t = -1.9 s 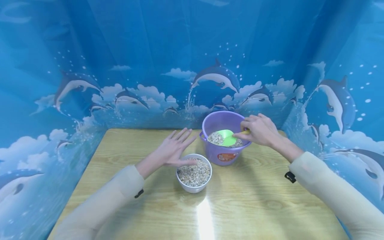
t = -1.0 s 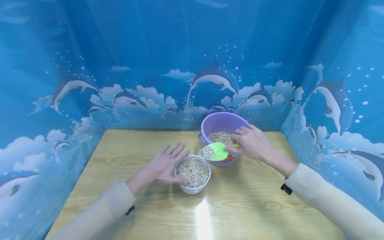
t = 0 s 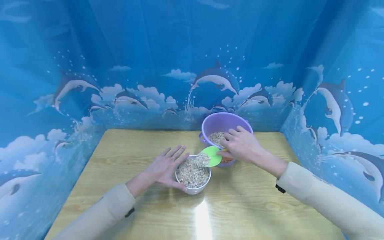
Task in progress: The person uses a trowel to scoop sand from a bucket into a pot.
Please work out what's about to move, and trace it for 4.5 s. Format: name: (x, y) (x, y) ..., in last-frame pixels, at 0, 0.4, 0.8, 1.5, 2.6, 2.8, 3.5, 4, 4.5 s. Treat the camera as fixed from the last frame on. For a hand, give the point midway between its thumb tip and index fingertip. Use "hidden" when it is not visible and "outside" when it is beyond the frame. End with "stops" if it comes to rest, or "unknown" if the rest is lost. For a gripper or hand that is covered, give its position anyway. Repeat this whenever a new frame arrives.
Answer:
green trowel with yellow handle: (214, 156) (211, 155) (210, 152) (212, 148) (219, 145) (222, 142) (232, 132) (232, 131) (230, 133)
right hand: (220, 150) (218, 150) (216, 146) (221, 141) (231, 144) (235, 141) (245, 132) (243, 130) (238, 131)

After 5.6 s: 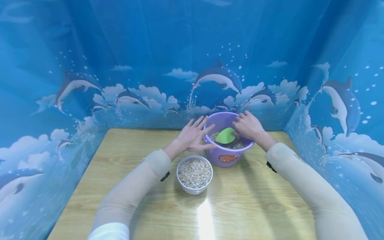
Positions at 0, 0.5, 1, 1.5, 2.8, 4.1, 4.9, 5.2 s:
right hand: (234, 130) (234, 134) (231, 135) (228, 136) (233, 137) (240, 134) (239, 135) (237, 137)

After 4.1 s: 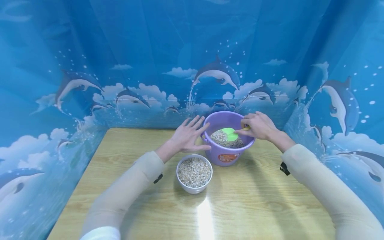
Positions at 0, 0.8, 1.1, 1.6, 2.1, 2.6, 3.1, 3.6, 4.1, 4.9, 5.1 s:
green trowel with yellow handle: (230, 135) (229, 137) (227, 139) (220, 147) (214, 155) (209, 162) (206, 165) (205, 162) (203, 159) (206, 156) (207, 154)
left hand: (209, 135) (196, 148) (191, 155) unknown
right hand: (240, 133) (238, 134) (236, 136) (230, 143) (223, 150) (217, 156) (213, 159) (212, 157) (213, 152) (215, 150) (217, 147)

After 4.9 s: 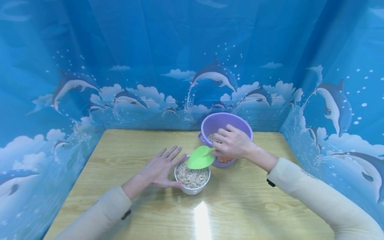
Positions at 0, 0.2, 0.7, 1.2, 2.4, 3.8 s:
green trowel with yellow handle: (204, 157) (206, 155) (213, 146) (220, 136) (230, 138) (227, 141)
left hand: (185, 170) (185, 170) (188, 162) (196, 147) (208, 137) unknown
right hand: (213, 150) (215, 148) (223, 141) (232, 133) (237, 135) (232, 136)

